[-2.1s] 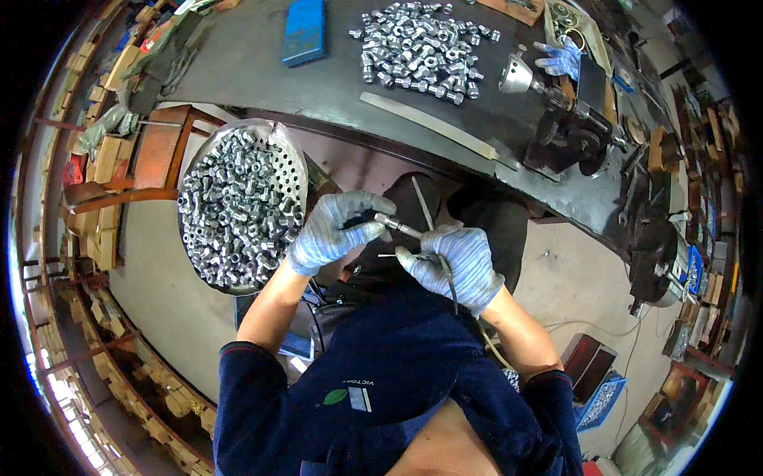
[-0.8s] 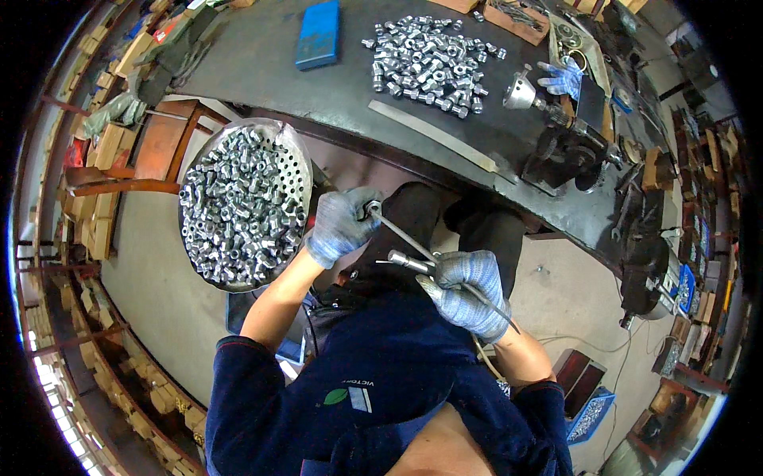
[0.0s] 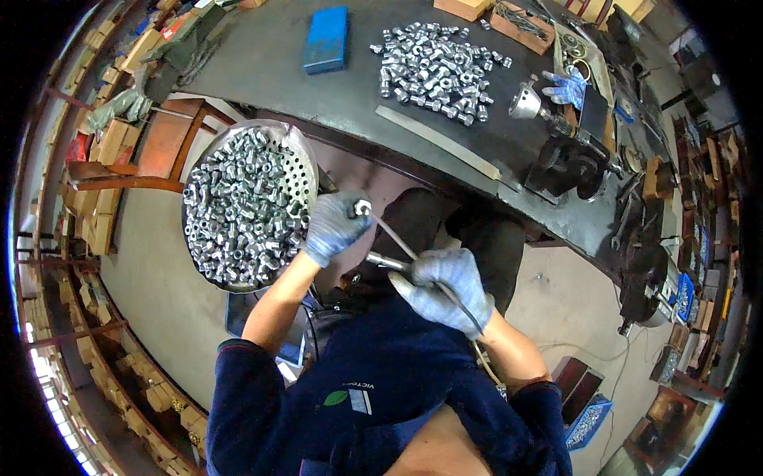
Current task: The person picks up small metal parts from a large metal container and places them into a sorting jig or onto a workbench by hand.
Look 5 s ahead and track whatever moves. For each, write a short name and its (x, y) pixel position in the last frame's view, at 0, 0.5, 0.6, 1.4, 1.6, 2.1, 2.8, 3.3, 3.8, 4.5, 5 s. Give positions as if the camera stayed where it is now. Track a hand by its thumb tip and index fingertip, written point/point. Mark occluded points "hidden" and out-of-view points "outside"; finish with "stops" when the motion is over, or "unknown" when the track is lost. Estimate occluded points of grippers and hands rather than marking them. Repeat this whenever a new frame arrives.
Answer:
thin metal file and plug gauge bunch: (424, 269) (423, 265) (420, 256) (459, 276) (468, 277) (453, 273) (453, 275) (439, 269) (432, 265) (444, 269) (431, 292)
small silver metal fitting: (361, 208) (367, 209) (375, 214) (417, 116) hidden hidden hidden hidden hidden hidden hidden
small silver metal fitting: hidden hidden hidden hidden hidden hidden (274, 215) (366, 238) (382, 250) (363, 232) (367, 228)
left hand: (371, 217)/(369, 207) (375, 217)/(374, 203) (383, 226)/(382, 209) (426, 121)/(416, 115) (441, 62)/(432, 48) (276, 206)/(276, 188) (276, 221)/(274, 210) (347, 233)/(371, 223) (377, 244)/(387, 247) (372, 247)/(375, 229) (372, 232)/(376, 219)
right hand: (388, 282)/(419, 289) (391, 279)/(419, 286) (388, 269)/(412, 275) (438, 287)/(460, 297) (443, 285)/(463, 296) (439, 283)/(457, 294) (437, 288)/(458, 296) (413, 291)/(443, 295) (404, 283)/(431, 287) (429, 279)/(436, 278) (404, 319)/(436, 321)

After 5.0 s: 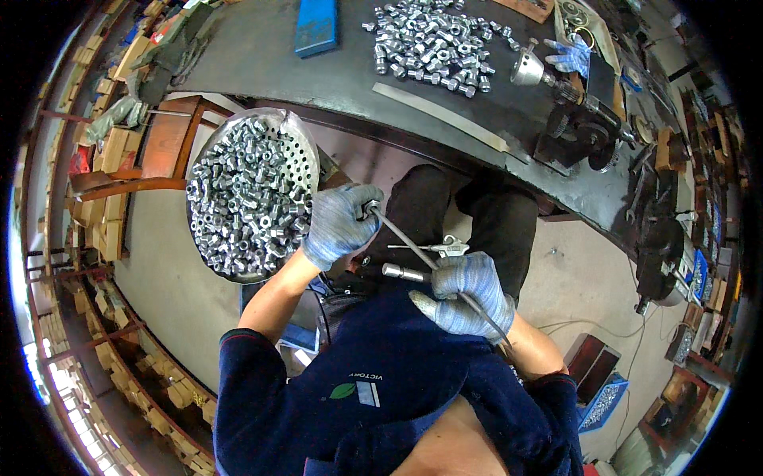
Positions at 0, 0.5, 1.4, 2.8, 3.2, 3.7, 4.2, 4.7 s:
thin metal file and plug gauge bunch: (439, 273) (466, 239) (463, 248) (450, 241) (453, 238) (457, 260) (449, 234) (489, 241)
small silver metal fitting: (371, 208) (407, 161) hidden hidden hidden hidden hidden hidden
small silver metal fitting: hidden hidden hidden (382, 219) (404, 214) (382, 181) (414, 182) hidden
left hand: (377, 211)/(379, 198) (413, 165)/(409, 160) (292, 192)/(288, 185) (398, 235)/(405, 214) (407, 220)/(414, 208) (388, 186)/(387, 175) (417, 186)/(417, 173) (434, 19)/(431, 11)
right hand: (411, 302)/(445, 302) (437, 258)/(463, 270) (446, 261)/(469, 273) (418, 259)/(446, 262) (422, 251)/(448, 256) (430, 293)/(470, 294) (418, 245)/(444, 254) (461, 250)/(481, 263)

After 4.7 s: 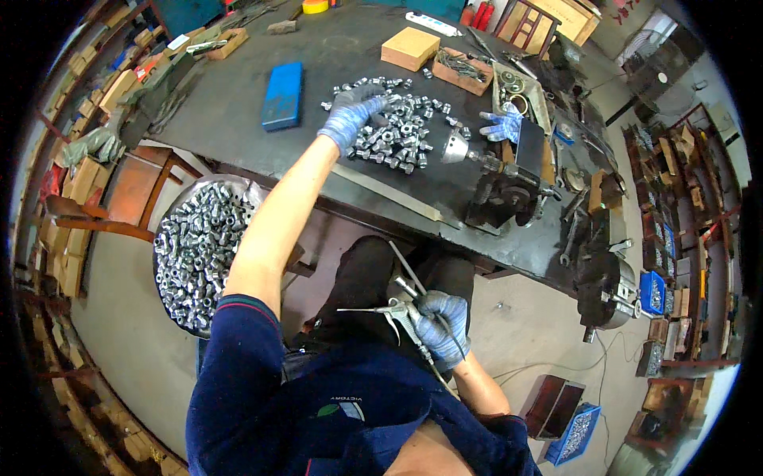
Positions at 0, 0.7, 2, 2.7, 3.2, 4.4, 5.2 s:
thin metal file and plug gauge bunch: (427, 299) (414, 302) (410, 306) (403, 300) (398, 302) (388, 307) (424, 311)
small silver metal fitting: hidden hidden (258, 225) (349, 277) (360, 281) (351, 265) hidden
left hand: (386, 104)/(385, 95) (256, 259)/(251, 248) (259, 232)/(260, 222) (332, 271)/(355, 273) (360, 291)/(367, 275) (356, 267)/(352, 258) (288, 183)/(292, 165)
right hand: (403, 307)/(421, 318) (397, 311)/(416, 321) (389, 319)/(411, 327) (380, 315)/(404, 319) (376, 317)/(400, 322) (364, 318)/(388, 327) (404, 321)/(425, 332)

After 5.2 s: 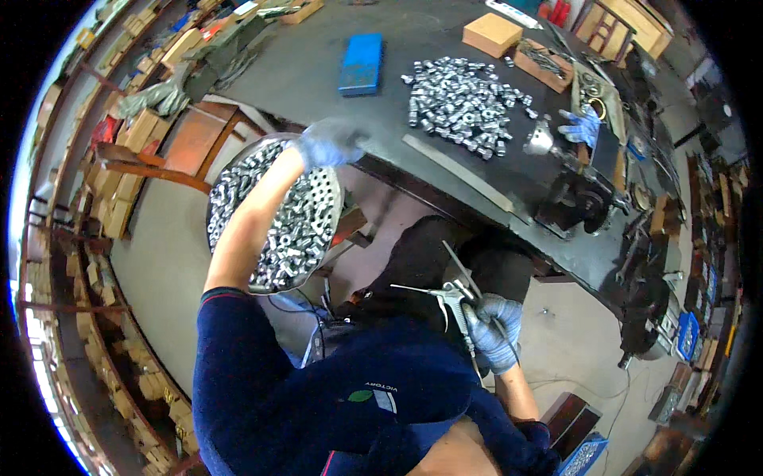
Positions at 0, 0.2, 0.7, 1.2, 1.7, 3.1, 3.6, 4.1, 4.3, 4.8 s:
thin metal file and plug gauge bunch: (480, 300) (470, 297) (468, 296) (463, 286) (456, 286) (418, 292) (428, 289) (437, 284) (436, 278) (459, 286)
small silver metal fitting: hidden hidden (349, 209) (408, 258) (416, 260) (386, 243) (370, 221) (380, 225) (382, 224) (382, 202)
left hand: (357, 150)/(363, 133) (314, 206)/(305, 197) (351, 220)/(353, 208) (399, 245)/(419, 260) (419, 270)/(425, 259) (389, 238)/(390, 231) (376, 226)/(375, 217) (382, 231)/(385, 223) (390, 234)/(390, 225) (391, 212)/(387, 204)
right hand: (459, 307)/(478, 322) (450, 306)/(471, 319) (444, 309)/(467, 318) (437, 300)/(462, 310) (429, 299)/(451, 305) (392, 304)/(414, 312) (400, 304)/(424, 311) (411, 294)/(436, 305) (407, 288)/(428, 296) (433, 296)/(456, 312)

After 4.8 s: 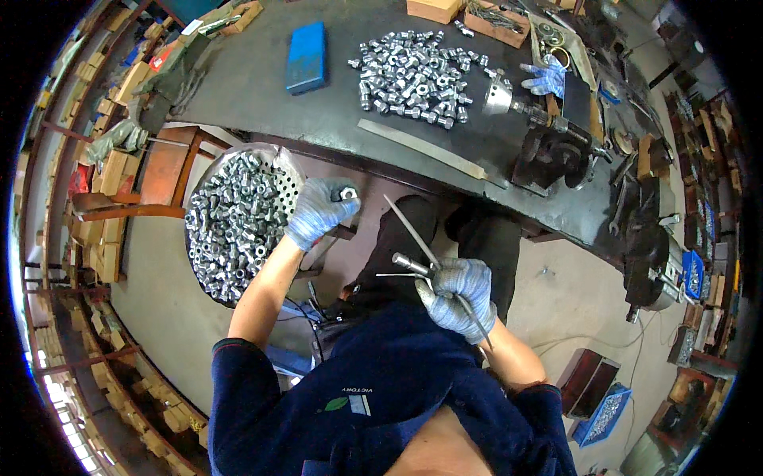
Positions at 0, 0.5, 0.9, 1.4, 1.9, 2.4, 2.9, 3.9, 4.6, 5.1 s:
thin metal file and plug gauge bunch: (438, 269) (457, 270) (464, 272) (452, 268) (457, 270) (434, 272) (436, 276) (433, 291) (416, 281) (445, 279)
small silver metal fitting: (348, 194) (423, 100) hidden hidden hidden hidden hidden hidden hidden hidden
small silver metal fitting: hidden hidden hidden hidden hidden (353, 247) (376, 254) (363, 231) (372, 221) (430, 109)
left hand: (358, 202)/(355, 195) (427, 104)/(422, 99) (365, 86)/(364, 74) (275, 198)/(274, 192) (272, 197)/(274, 191) (339, 234)/(355, 228) (368, 238)/(387, 251) (371, 234)/(373, 221) (379, 228)/(379, 215) (433, 115)/(426, 110)
right hand: (412, 283)/(439, 296) (437, 278)/(455, 290) (446, 278)/(462, 293) (437, 276)/(452, 288) (440, 278)/(456, 291) (412, 290)/(439, 296) (408, 289)/(435, 295) (410, 316)/(443, 317) (390, 296)/(417, 303) (420, 297)/(445, 307)

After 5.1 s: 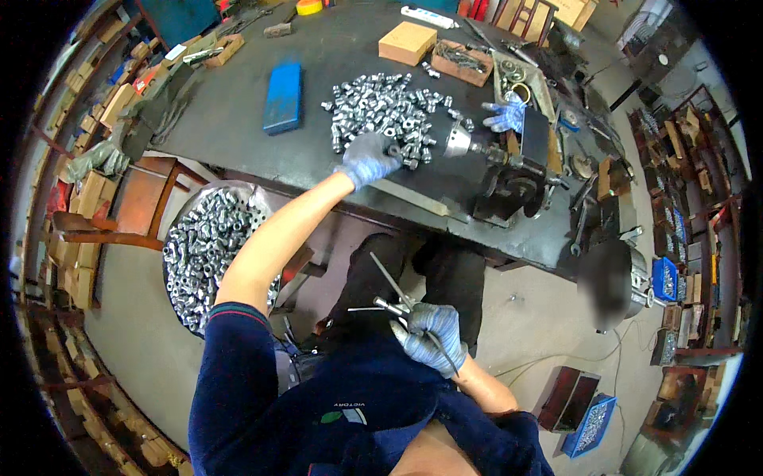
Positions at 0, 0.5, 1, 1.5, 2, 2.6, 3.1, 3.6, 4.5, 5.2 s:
thin metal file and plug gauge bunch: (411, 309) (418, 310) (411, 308) (411, 307) (405, 301) (400, 297) (403, 316) (376, 301) (426, 304) (424, 303)
small silver metal fitting: hidden hidden hidden (286, 259) (349, 282) (360, 279) (335, 261) (356, 269) hidden hidden
left hand: (397, 157)/(390, 153) (306, 169)/(308, 152) (266, 255)/(256, 255) (286, 253)/(289, 252) (338, 274)/(356, 278) (365, 293)/(369, 277) (340, 263)/(344, 254) (357, 272)/(360, 261) (292, 171)/(298, 153) (246, 254)/(242, 251)
right hand: (389, 327)/(413, 335) (399, 323)/(422, 332) (394, 321)/(417, 330) (390, 323)/(416, 329) (381, 316)/(405, 321) (376, 313)/(399, 316) (386, 340)/(414, 340) (355, 316)/(382, 320) (408, 314)/(427, 324) (406, 314)/(427, 323)

